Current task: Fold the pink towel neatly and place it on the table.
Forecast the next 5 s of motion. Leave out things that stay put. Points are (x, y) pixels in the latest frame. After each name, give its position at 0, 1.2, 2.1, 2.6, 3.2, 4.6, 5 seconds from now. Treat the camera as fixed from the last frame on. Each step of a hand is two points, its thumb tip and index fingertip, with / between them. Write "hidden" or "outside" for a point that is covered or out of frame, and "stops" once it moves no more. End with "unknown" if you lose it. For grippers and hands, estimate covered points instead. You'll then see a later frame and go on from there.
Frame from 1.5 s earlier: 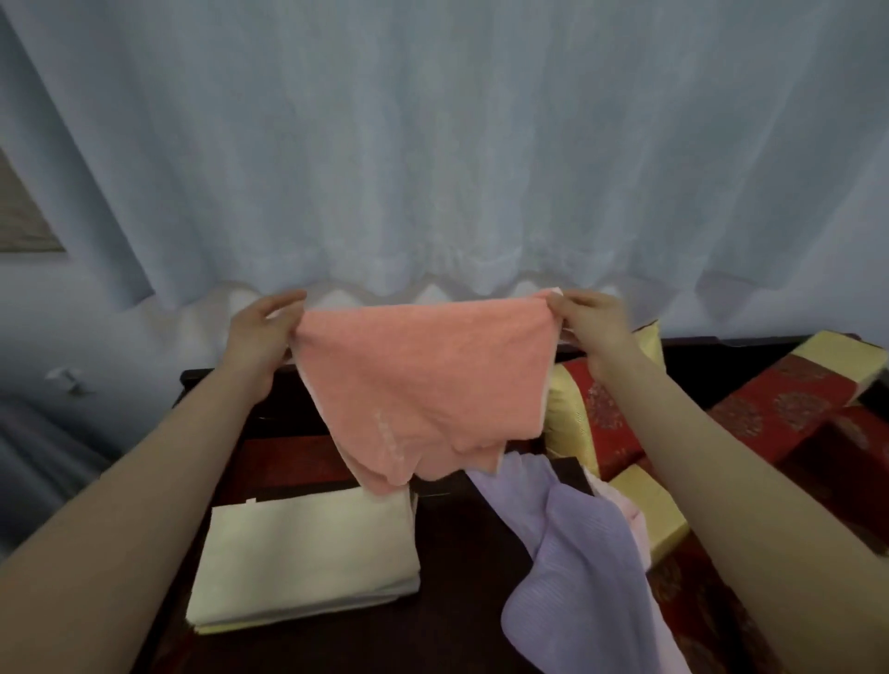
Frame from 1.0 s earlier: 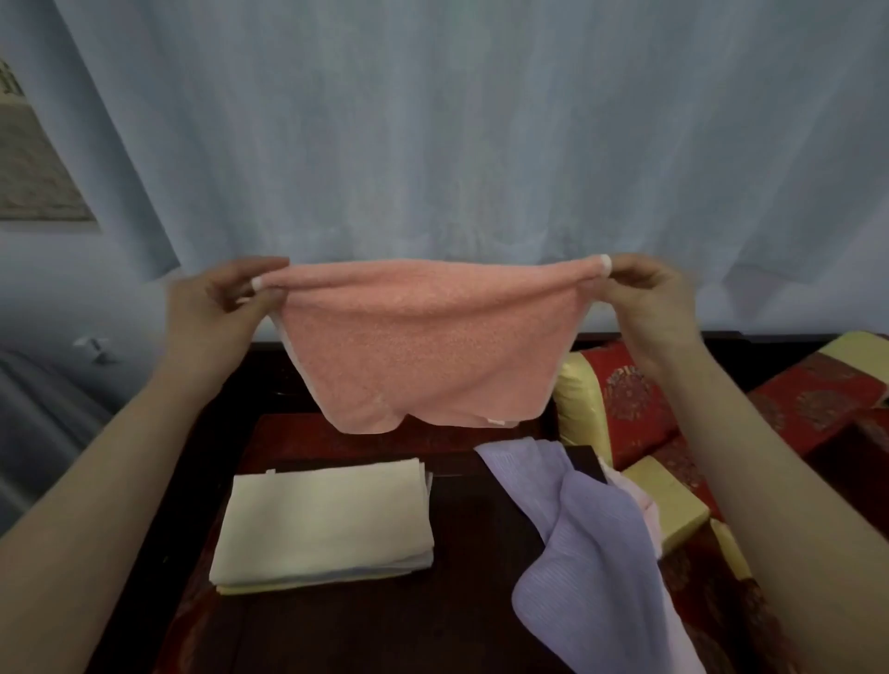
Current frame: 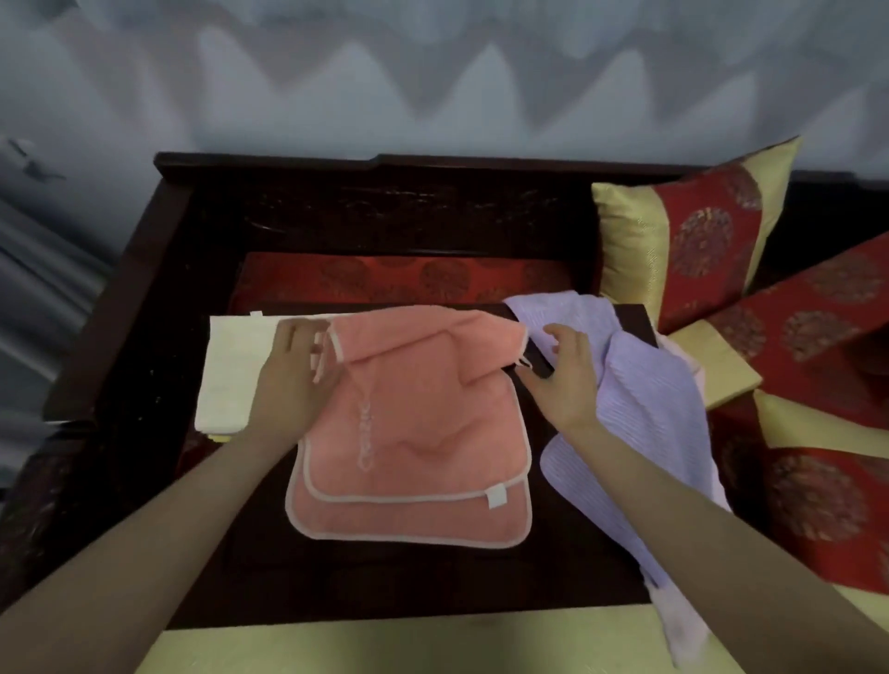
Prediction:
salmon pink towel with white trim: (414, 424) (413, 423) (414, 427) (416, 426) (411, 443) outside (357, 152)
left hand: (340, 367)/(331, 336) (293, 501)/(297, 495) (303, 514)/(303, 514) (322, 504)/(313, 506) (280, 572)/(314, 557) outside outside
right hand: (519, 363)/(537, 342) (524, 497)/(522, 498) (503, 525)/(500, 522) (508, 520)/(512, 523) (507, 571)/(506, 562) outside (726, 15)/(726, 72)

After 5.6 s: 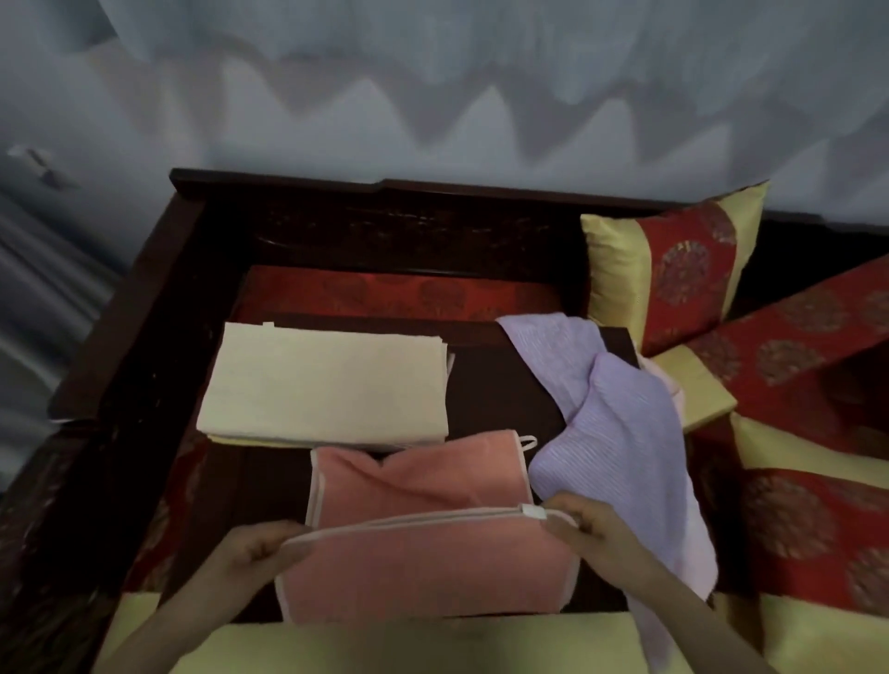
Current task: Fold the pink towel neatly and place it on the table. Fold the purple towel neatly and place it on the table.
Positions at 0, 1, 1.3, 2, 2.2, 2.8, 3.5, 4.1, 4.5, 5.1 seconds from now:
salmon pink towel with white trim: (424, 528) (419, 479) (342, 388) (325, 370) (316, 370) stops
purple ribbed towel: (611, 431) (611, 431) (611, 431) (611, 431) (611, 431) (606, 414) (527, 417) (490, 422) (491, 428) (484, 432)
left hand: (319, 548)/(329, 550) (336, 471)/(332, 434) (248, 347)/(217, 341) (304, 400)/(291, 358) (307, 387)/(288, 348) (541, 433)/(538, 414) (470, 343)/(481, 341) (489, 499)/(461, 481) (463, 519)/(461, 510) (454, 447)/(452, 454)
right hand: (538, 518)/(535, 526) (514, 437)/(518, 438) (461, 347)/(471, 357) (369, 399)/(386, 352) (374, 379)/(385, 333) (608, 399)/(615, 410) (612, 450)/(611, 457) (540, 397)/(537, 371) (589, 446)/(621, 463) (549, 409)/(554, 405)

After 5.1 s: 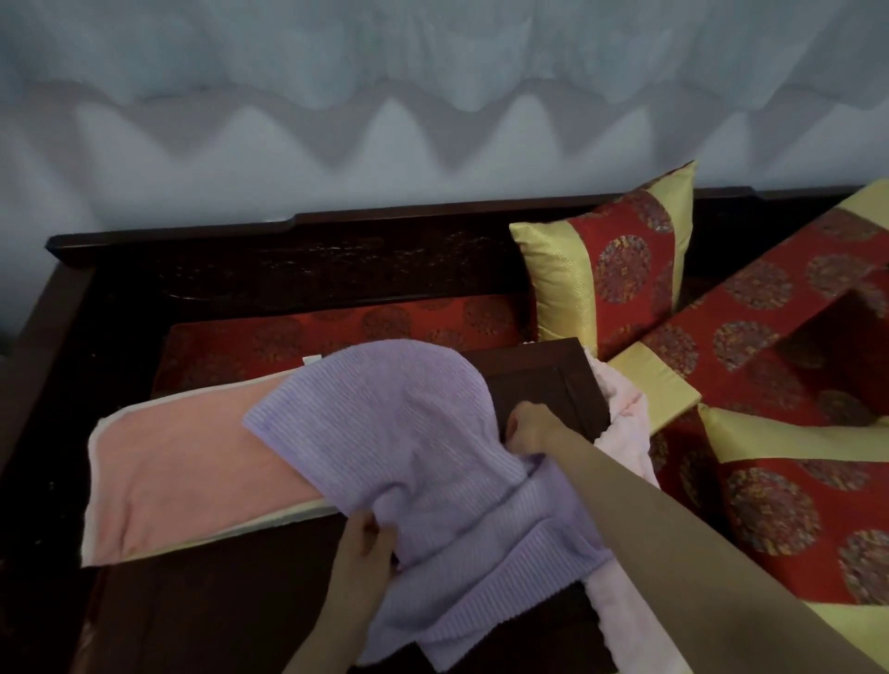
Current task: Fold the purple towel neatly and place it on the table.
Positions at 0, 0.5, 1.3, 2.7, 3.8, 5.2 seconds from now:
purple ribbed towel: (431, 493) (424, 433) outside (358, 484) hidden outside
left hand: (396, 522)/(394, 532) (191, 278)/(192, 288) outside (159, 515)/(177, 510) unknown
right hand: (503, 448)/(509, 440) (592, 324)/(592, 318) outside (530, 389)/(533, 376) unknown

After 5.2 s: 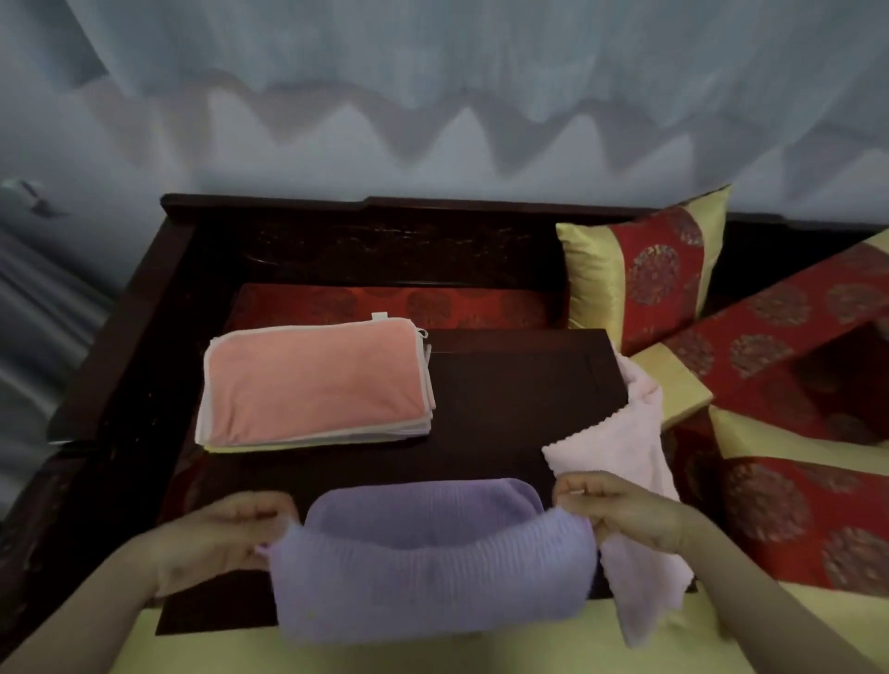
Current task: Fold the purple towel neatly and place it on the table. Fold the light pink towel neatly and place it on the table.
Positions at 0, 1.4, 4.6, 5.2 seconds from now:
purple ribbed towel: (431, 563) (434, 563) (319, 379) (319, 379)
light pink scalloped towel: (629, 479) (629, 479) (538, 323) (524, 265)
left hand: (291, 542)/(289, 546) (346, 535)/(325, 530) (557, 205)/(564, 219) (397, 148)/(399, 141)
right hand: (556, 504)/(566, 517) (510, 505)/(529, 503) (526, 382)/(500, 388) (646, 181)/(635, 183)

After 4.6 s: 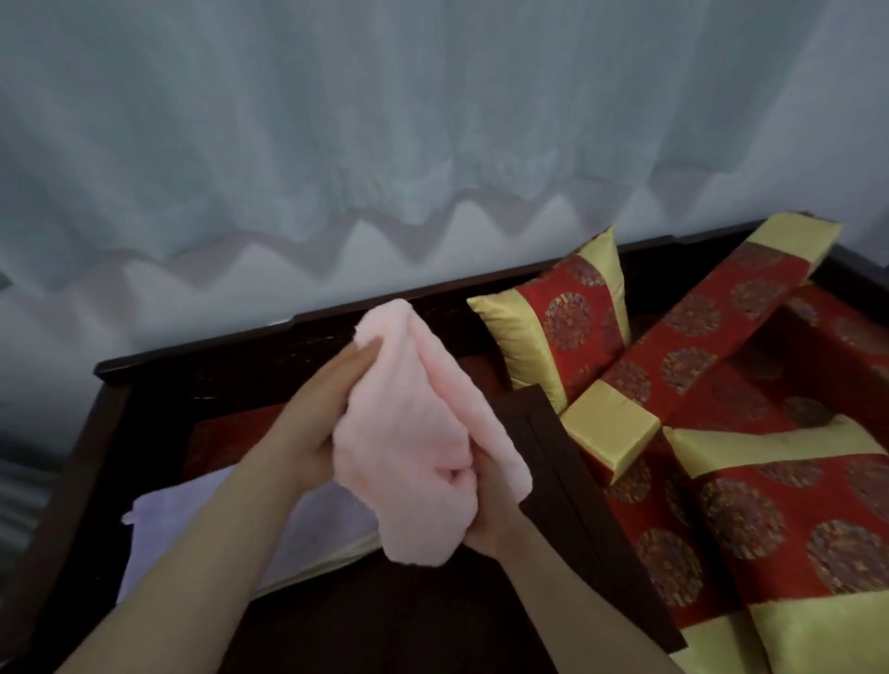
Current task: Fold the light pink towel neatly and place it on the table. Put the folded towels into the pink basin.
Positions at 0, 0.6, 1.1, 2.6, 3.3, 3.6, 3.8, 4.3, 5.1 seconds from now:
light pink scalloped towel: (417, 434) (388, 388) (411, 299) (511, 573) (387, 448) (277, 494) (277, 512) (308, 487) (308, 487)
left hand: (382, 343)/(405, 342) (239, 326)/(240, 321) (242, 228)/(233, 230) (442, 561)/(387, 568) (305, 456)/(262, 430) (183, 511)/(154, 500) (174, 540)/(131, 547) (76, 554)/(94, 562) (725, 486)/(707, 422)
right hand: (445, 477)/(428, 488) (471, 291)/(472, 288) (527, 175)/(544, 175) (575, 542)/(625, 526) (434, 416)/(458, 350) (335, 452)/(328, 425) (329, 472)/(336, 438) (397, 443)/(409, 444) outside

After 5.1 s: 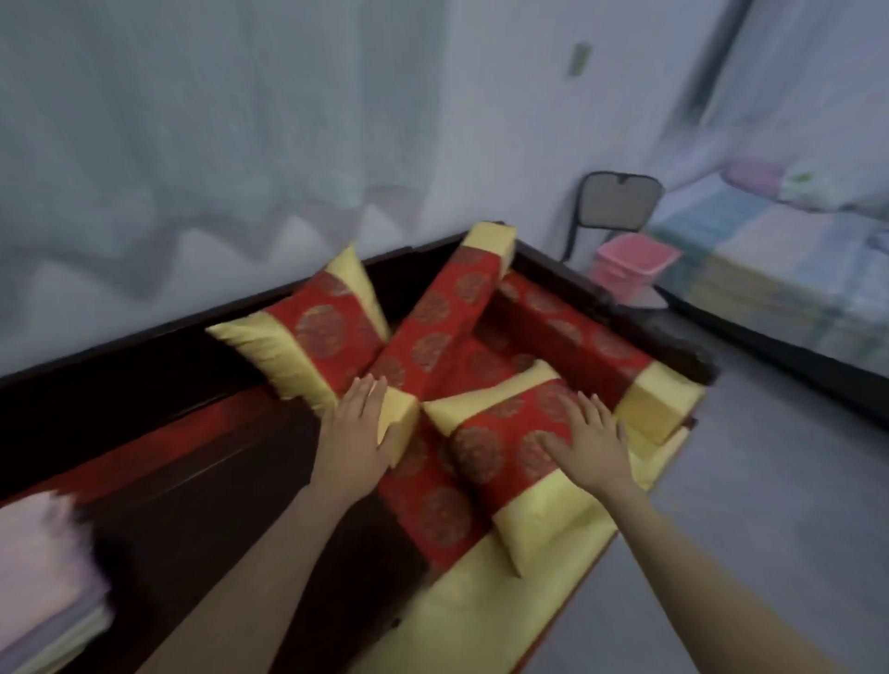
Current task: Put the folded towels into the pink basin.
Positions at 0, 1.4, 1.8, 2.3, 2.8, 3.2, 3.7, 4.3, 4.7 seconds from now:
pink plastic basin: (632, 265) (632, 265) (636, 264) (606, 297) (606, 316) (588, 295) (629, 316) (672, 461) (615, 597)
left hand: (397, 422)/(383, 379) (751, 229)/(739, 221) (697, 218)/(681, 211) (643, 249)/(628, 251) (632, 261)/(624, 264) (646, 243)/(643, 244) (807, 273)/(801, 280) outside outside
right hand: (538, 429)/(562, 394) (836, 244)/(840, 231) (770, 218)/(769, 208) (686, 225)/(681, 221) (660, 243)/(658, 245) (656, 212)/(658, 217) (709, 207)/(704, 214) (734, 298)/(739, 294) (701, 380)/(698, 380)

